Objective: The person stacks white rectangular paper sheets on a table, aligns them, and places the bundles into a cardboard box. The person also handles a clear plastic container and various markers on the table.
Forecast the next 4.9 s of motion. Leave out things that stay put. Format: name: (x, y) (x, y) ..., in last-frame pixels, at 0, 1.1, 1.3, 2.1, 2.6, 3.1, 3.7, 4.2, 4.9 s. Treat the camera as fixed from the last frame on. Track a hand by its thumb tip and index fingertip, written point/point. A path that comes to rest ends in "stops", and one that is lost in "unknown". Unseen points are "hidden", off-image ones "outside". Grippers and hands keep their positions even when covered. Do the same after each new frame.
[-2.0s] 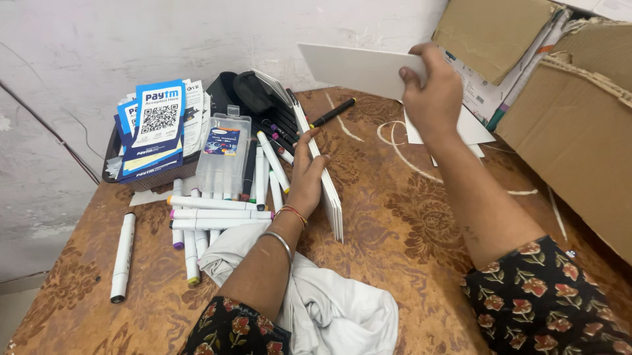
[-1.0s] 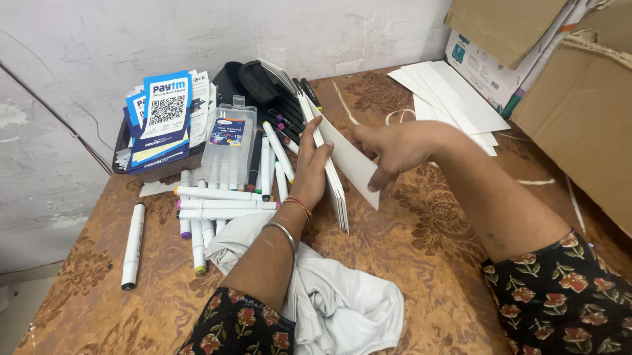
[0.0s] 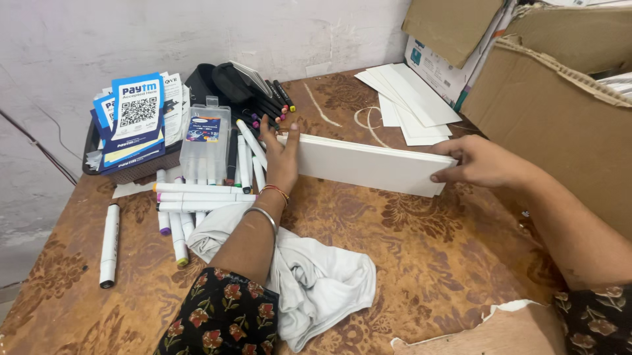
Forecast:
stack of white sheets: (363, 166) (365, 152) (365, 155) (357, 164) (411, 139) outside outside outside outside
left hand: (294, 125)/(272, 119) (304, 127)/(290, 129) (310, 132)/(282, 133) (316, 142)/(294, 130) (357, 183)/(347, 112) (517, 183)/(532, 83) outside outside outside
right hand: (430, 179)/(420, 160) (414, 158)/(432, 135) (416, 156)/(432, 134) (401, 203)/(410, 137) (466, 184)/(482, 95) unknown

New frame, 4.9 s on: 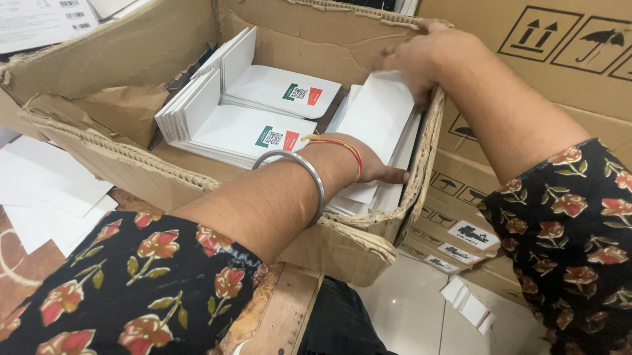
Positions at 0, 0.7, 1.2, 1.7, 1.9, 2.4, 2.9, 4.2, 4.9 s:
stack of white sheets: (377, 120) (365, 144) hidden hidden hidden hidden hidden hidden hidden
left hand: (412, 182)/(365, 156) (356, 166)/(325, 152) (101, 247)/(77, 211) outside outside outside outside outside outside
right hand: (428, 109)/(371, 67) (344, 116)/(348, 91) outside outside outside outside (34, 236)/(73, 171) outside (33, 315)/(49, 257)

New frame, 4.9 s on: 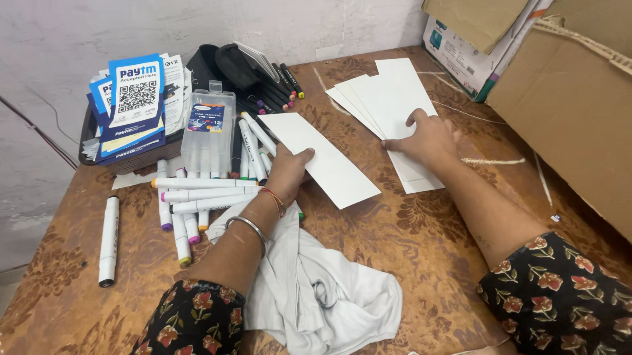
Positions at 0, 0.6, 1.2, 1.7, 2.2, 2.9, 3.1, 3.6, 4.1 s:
stack of white sheets: (318, 158) (302, 157) (314, 155) (315, 154) (308, 155) (313, 154) (313, 153) (307, 156) (303, 147)
white sheet: (387, 113) (311, 147) (316, 153) (317, 153) hidden hidden hidden hidden hidden
white sheet: hidden (385, 111) (385, 111) (383, 112) (316, 141) (315, 153) (316, 152) hidden hidden
white sheet with dark mark: hidden hidden hidden hidden (368, 109) (373, 115) (375, 116) (321, 142) (307, 148)
left hand: (312, 150)/(300, 144) (292, 139)/(295, 140) (302, 145)/(297, 140) (300, 144)/(295, 136) (291, 140)/(291, 139) (296, 143)/(294, 138) (296, 142)/(294, 137) (291, 141)/(292, 138) (289, 139)/(285, 132)
right hand: (383, 148)/(410, 124) (325, 182)/(332, 151) (339, 152)/(360, 146) (393, 148)/(418, 119) (343, 177)/(354, 145) (382, 151)/(409, 126) (389, 153)/(416, 124) (344, 169)/(360, 145) (325, 171)/(348, 136)

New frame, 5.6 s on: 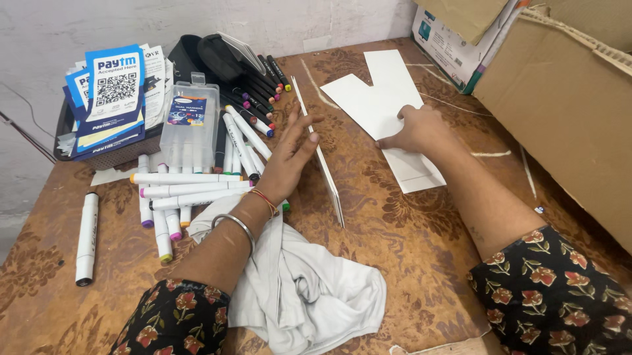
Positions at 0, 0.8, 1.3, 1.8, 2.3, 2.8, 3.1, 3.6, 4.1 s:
white sheet: (369, 108) (337, 166) hidden hidden hidden hidden hidden hidden hidden
white sheet: (410, 160) (410, 160) (399, 132) (399, 130) (356, 131) hidden hidden hidden hidden
white sheet: hidden hidden hidden (424, 168) (424, 168) (424, 168) (408, 144) (335, 118) hidden
right hand: (379, 149)/(404, 117) (334, 171)/(323, 147) (395, 160)/(413, 138) (405, 144)/(425, 117) (363, 131)/(363, 113) (351, 149)/(362, 139) (382, 165)/(412, 137) (340, 133)/(343, 101) (374, 127)/(395, 104)

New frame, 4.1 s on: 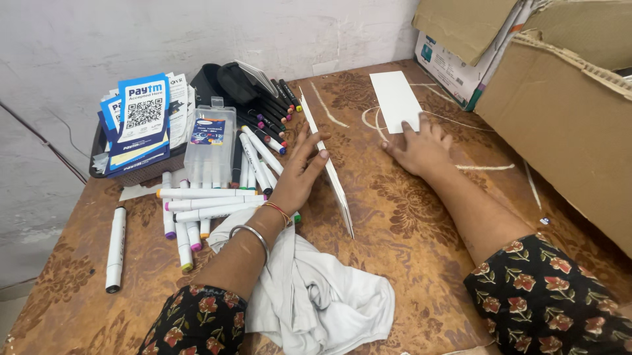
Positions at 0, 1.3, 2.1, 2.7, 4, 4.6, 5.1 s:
stack of white sheets: (329, 166) (329, 167) (362, 152) (354, 145) (349, 140) (334, 144) (377, 151)
white sheet: (398, 102) (333, 153) hidden hidden hidden hidden hidden
left hand: (325, 154)/(328, 136) (327, 154)/(326, 132) (314, 157)/(274, 130) (305, 156)/(290, 141) (297, 154)/(279, 130) (289, 153)/(261, 126) (336, 194)/(332, 123)
right hand: (381, 146)/(400, 124) (333, 191)/(338, 180) (430, 149)/(415, 132) (408, 136)/(410, 110) (390, 153)/(411, 104) (396, 171)/(391, 104) (426, 181)/(424, 105)

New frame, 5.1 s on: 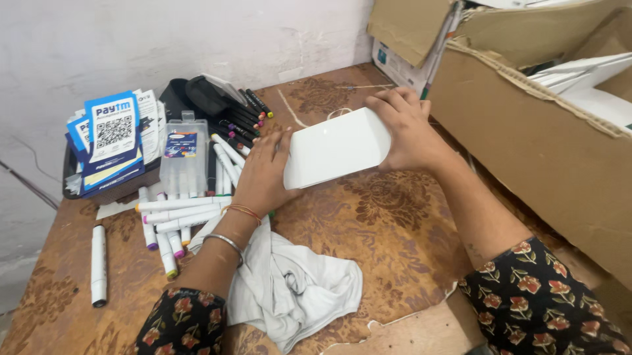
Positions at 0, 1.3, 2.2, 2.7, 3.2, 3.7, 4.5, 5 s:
stack of white sheets: (336, 148) outside (600, 149) (625, 154) hidden hidden hidden hidden
clear plastic marker container: (184, 158) (184, 158) (184, 158) (184, 158) (184, 158) (167, 161) (218, 126) (317, 119)
left hand: (301, 191)/(289, 126) (577, 122)/outside (520, 131)/(568, 105) (538, 81)/(545, 57) (339, 182)/(341, 161) (224, 181)/(194, 155) (244, 171)/(189, 139) (273, 201)/(259, 180)
right hand: (378, 170)/(368, 103) outside outside outside (477, 123)/(469, 85) (275, 198)/(269, 176) (266, 130)/(260, 129) (310, 120)/(337, 87)

